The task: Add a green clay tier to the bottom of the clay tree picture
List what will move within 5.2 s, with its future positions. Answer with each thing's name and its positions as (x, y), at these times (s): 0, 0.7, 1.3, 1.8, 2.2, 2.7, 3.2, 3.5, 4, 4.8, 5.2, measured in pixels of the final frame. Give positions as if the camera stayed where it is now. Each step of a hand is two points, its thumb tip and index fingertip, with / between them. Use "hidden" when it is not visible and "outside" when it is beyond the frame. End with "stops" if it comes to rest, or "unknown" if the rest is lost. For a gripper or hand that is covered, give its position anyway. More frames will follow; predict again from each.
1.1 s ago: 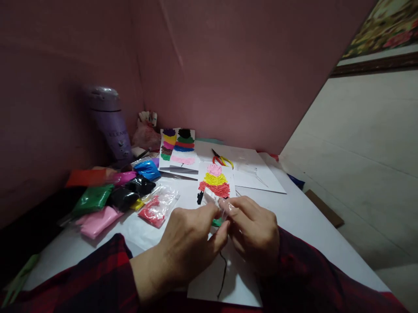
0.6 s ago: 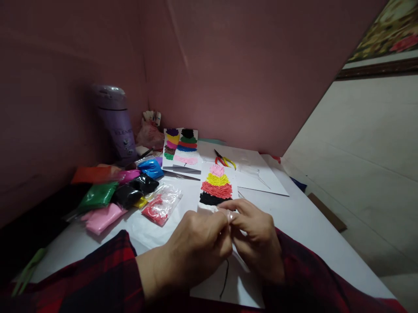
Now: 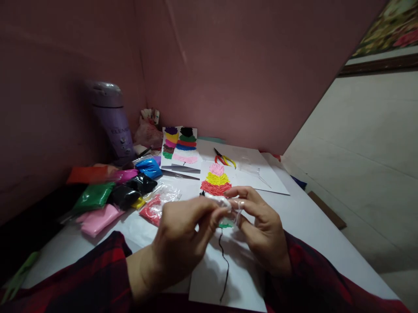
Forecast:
clear plastic bag of white clay: (225, 207) (224, 217) (223, 214) (221, 219) (219, 216) (219, 213) (219, 215) (220, 215) (220, 218) stops
left hand: (220, 210)/(220, 217) (221, 213)/(226, 214) (221, 204)/(223, 209) (223, 205)/(223, 213) (218, 200)/(221, 202) (219, 199)/(220, 204) (220, 198)/(218, 202) (224, 200)/(215, 207) (225, 202)/(217, 210) (225, 202)/(217, 210) (223, 200)/(216, 208)
right hand: (231, 210)/(221, 209) (227, 210)/(219, 209) (224, 210)/(219, 206) (224, 215)/(219, 217) (223, 218)/(218, 219) (224, 216)/(221, 207) (225, 217)/(223, 214) (226, 216)/(221, 209) (226, 218)/(224, 212) (222, 221)/(221, 215) (223, 218)/(221, 210)

